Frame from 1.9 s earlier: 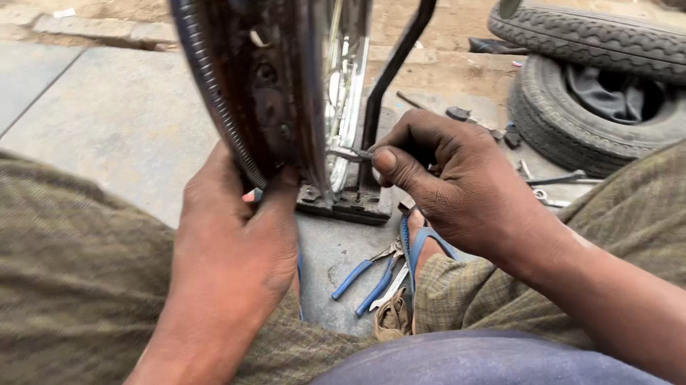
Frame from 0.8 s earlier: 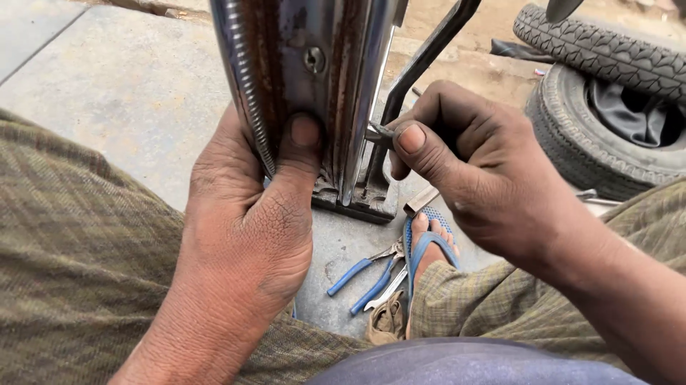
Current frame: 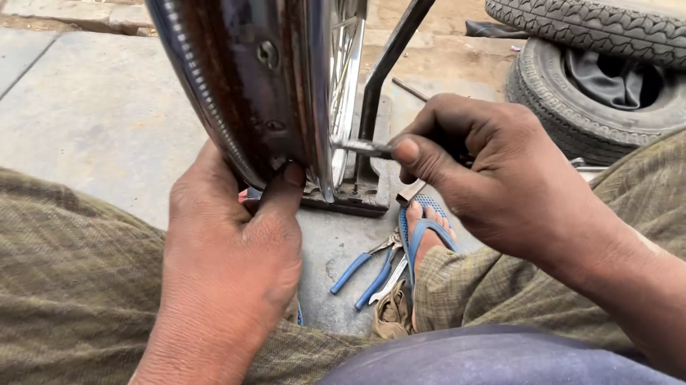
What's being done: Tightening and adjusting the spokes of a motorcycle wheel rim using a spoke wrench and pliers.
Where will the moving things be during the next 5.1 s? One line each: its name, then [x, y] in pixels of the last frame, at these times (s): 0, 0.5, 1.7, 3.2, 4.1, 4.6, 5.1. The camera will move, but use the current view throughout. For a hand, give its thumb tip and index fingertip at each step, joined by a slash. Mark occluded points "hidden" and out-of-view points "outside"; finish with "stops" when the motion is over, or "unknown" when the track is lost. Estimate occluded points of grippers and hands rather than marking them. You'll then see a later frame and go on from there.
chrome spoked motorcycle wheel rim: [266, 86] [274, 93] [283, 95] [275, 94] [276, 89] [272, 93] [276, 104]
small metal spoke wrench: [381, 151] [367, 152] [372, 151] [366, 120] [354, 151] [352, 130] [349, 123]
left hand: [293, 170]/[295, 154] [287, 174]/[295, 158] [275, 186]/[285, 159] [279, 165]/[278, 137] [275, 152]/[270, 125] [283, 179]/[286, 167] [289, 172]/[296, 168]
right hand: [394, 148]/[404, 160] [377, 154]/[399, 162] [372, 163]/[375, 143] [364, 138]/[365, 115] [360, 155]/[352, 171] [365, 117]/[382, 111] [368, 133]/[345, 111]

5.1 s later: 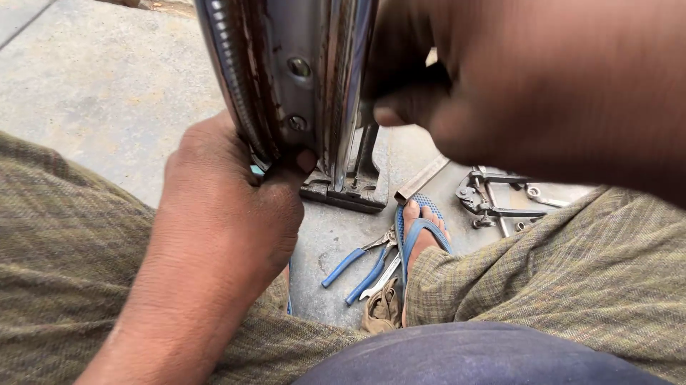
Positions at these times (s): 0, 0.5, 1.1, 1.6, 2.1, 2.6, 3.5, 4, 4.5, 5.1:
chrome spoked motorcycle wheel rim: [292, 83] [309, 65] [286, 64] [281, 66] [289, 80] [265, 54] [272, 67] [281, 65] [287, 73] [285, 70]
small metal spoke wrench: [370, 109] [400, 140] [402, 136] [366, 133] [353, 137] [374, 134] [365, 135] [372, 142] [348, 164] [370, 155]
left hand: [300, 157]/[307, 153] [279, 172]/[308, 163] [297, 135]/[290, 112] [275, 142]/[294, 127] [280, 142]/[276, 94] [278, 140]/[280, 125] [283, 130]/[294, 106] [285, 168]/[279, 138] [269, 133]/[262, 111] [291, 163]/[287, 129]
right hand: [389, 121]/[366, 96] [413, 138]/[413, 127] [408, 148]/[406, 130] [375, 137]/[375, 134] [362, 136]/[361, 146] [389, 135]/[390, 146] [375, 136]/[368, 136] [387, 141]/[391, 152] [355, 164]/[356, 189] [377, 149]/[388, 173]

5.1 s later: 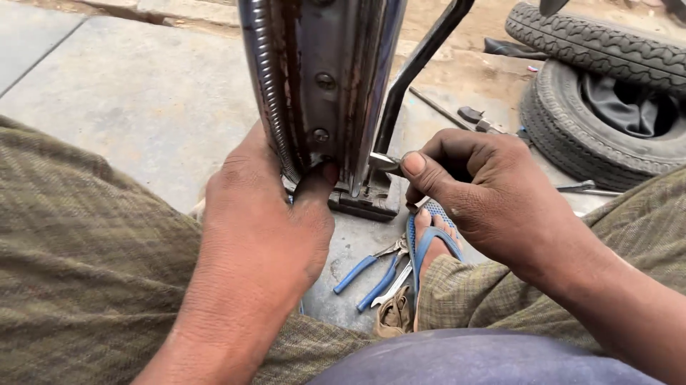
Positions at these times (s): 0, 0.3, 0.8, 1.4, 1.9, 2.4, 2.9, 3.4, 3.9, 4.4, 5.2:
chrome spoked motorcycle wheel rim: [322, 86] [320, 84] [336, 66] [314, 85] [326, 89] [316, 88] [336, 96] [331, 84] [319, 100] [336, 90] [318, 77]
small metal spoke wrench: [396, 166] [390, 155] [410, 161] [384, 151] [382, 164] [397, 160] [390, 163] [399, 161] [391, 128] [388, 171] [414, 151]
left hand: [323, 172]/[319, 140] [321, 160]/[339, 136] [338, 151]/[334, 107] [311, 186]/[327, 165] [308, 175]/[325, 166] [323, 174]/[319, 168] [324, 163]/[326, 142] [307, 186]/[318, 158] [304, 179]/[319, 171] [299, 183]/[298, 174] [322, 199]/[330, 172]
right hand: [404, 161]/[412, 184] [410, 162]/[416, 191] [425, 163]/[422, 190] [398, 155]/[405, 168] [391, 158]/[387, 172] [406, 164]/[415, 171] [400, 165]/[401, 182] [409, 158]/[416, 167] [386, 142]/[407, 131] [394, 173]/[408, 178] [430, 151]/[438, 167]

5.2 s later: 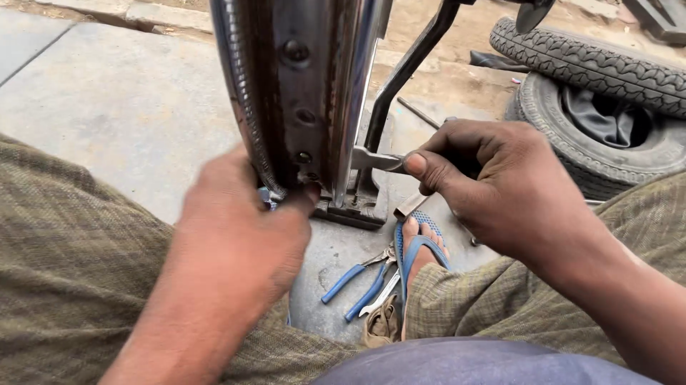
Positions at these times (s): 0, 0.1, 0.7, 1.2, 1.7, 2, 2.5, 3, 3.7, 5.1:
chrome spoked motorcycle wheel rim: [300, 91] [305, 98] [315, 107] [319, 101] [305, 95] [312, 100] [325, 100] [325, 108] [317, 107] [323, 103]
small metal spoke wrench: [393, 163] [388, 171] [395, 175] [402, 179] [410, 147] [404, 164] [404, 166] [385, 162] [368, 165] [407, 165]
left hand: [303, 208]/[312, 182] [305, 195]/[305, 194] [302, 188]/[313, 180] [298, 195]/[304, 183] [309, 194]/[316, 183] [304, 188]/[320, 170] [296, 193]/[316, 167] [307, 178]/[319, 163] [299, 167]/[320, 158] [327, 168]/[335, 152]
right hand: [409, 163]/[417, 179] [401, 168]/[417, 186] [388, 154]/[391, 139] [412, 178]/[421, 176] [423, 152]/[427, 148] [415, 168]/[413, 168] [414, 173]/[411, 168] [393, 166]/[397, 173] [377, 163]/[383, 180] [417, 165]/[421, 189]

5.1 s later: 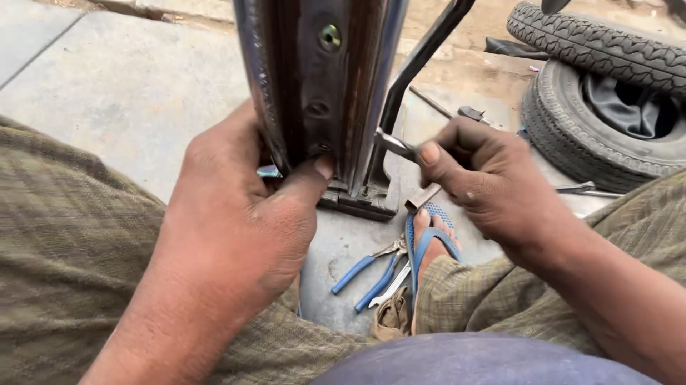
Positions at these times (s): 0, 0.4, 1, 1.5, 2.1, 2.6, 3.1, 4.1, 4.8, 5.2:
chrome spoked motorcycle wheel rim: [319, 86] [310, 89] [317, 91] [303, 106] [336, 103] [322, 87] [299, 79] [297, 93] [311, 78] [314, 90]
small metal spoke wrench: [409, 152] [380, 160] hidden hidden hidden [375, 136] [397, 142] [382, 156] [401, 161] [401, 160]
left hand: [325, 157]/[333, 139] [301, 180]/[302, 174] [294, 182]/[310, 167] [291, 177]/[306, 172] [298, 189]/[309, 175] [284, 188]/[308, 165] [297, 183]/[311, 142] [296, 178]/[307, 162] [313, 187]/[308, 171] [309, 174]/[310, 164]
right hand: [421, 151]/[425, 176] [389, 159]/[399, 175] [384, 135]/[399, 120] [352, 127]/[358, 98] [359, 132]/[337, 117] [379, 140]/[401, 134] [424, 139]/[427, 143] [393, 155]/[403, 157] [411, 169]/[411, 166] [414, 168]/[413, 157]

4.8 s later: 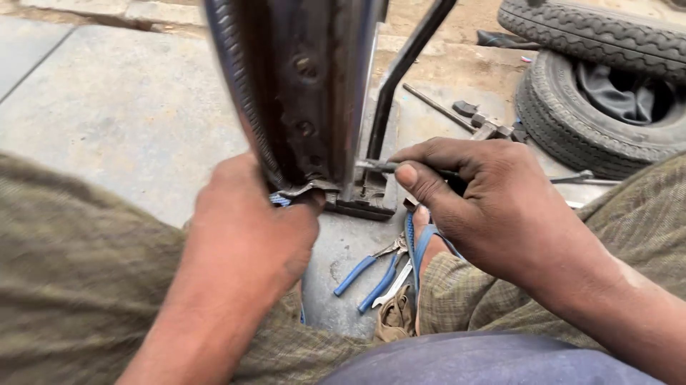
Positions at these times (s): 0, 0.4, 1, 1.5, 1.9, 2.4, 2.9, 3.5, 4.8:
chrome spoked motorcycle wheel rim: [298, 91] [301, 103] [304, 119] [323, 120] [298, 106] [315, 112] [313, 117] [297, 115] [319, 110]
small metal spoke wrench: [392, 168] [392, 168] [376, 166] [382, 174] [401, 169] [383, 174] [381, 176] [395, 167] [383, 182]
left hand: [306, 199]/[301, 183] [301, 186]/[302, 176] [291, 190]/[292, 178] [299, 207]/[300, 186] [304, 195]/[305, 174] [298, 205]/[307, 190] [299, 197]/[307, 202] [315, 193]/[317, 179] [300, 187]/[304, 166]
right hand: [403, 176]/[403, 173] [405, 176]/[404, 164] [386, 169]/[395, 166] [390, 178]/[386, 191] [422, 173]/[423, 171] [399, 177]/[405, 177] [390, 188]/[395, 179] [405, 176]/[389, 166] [394, 177]/[378, 192]

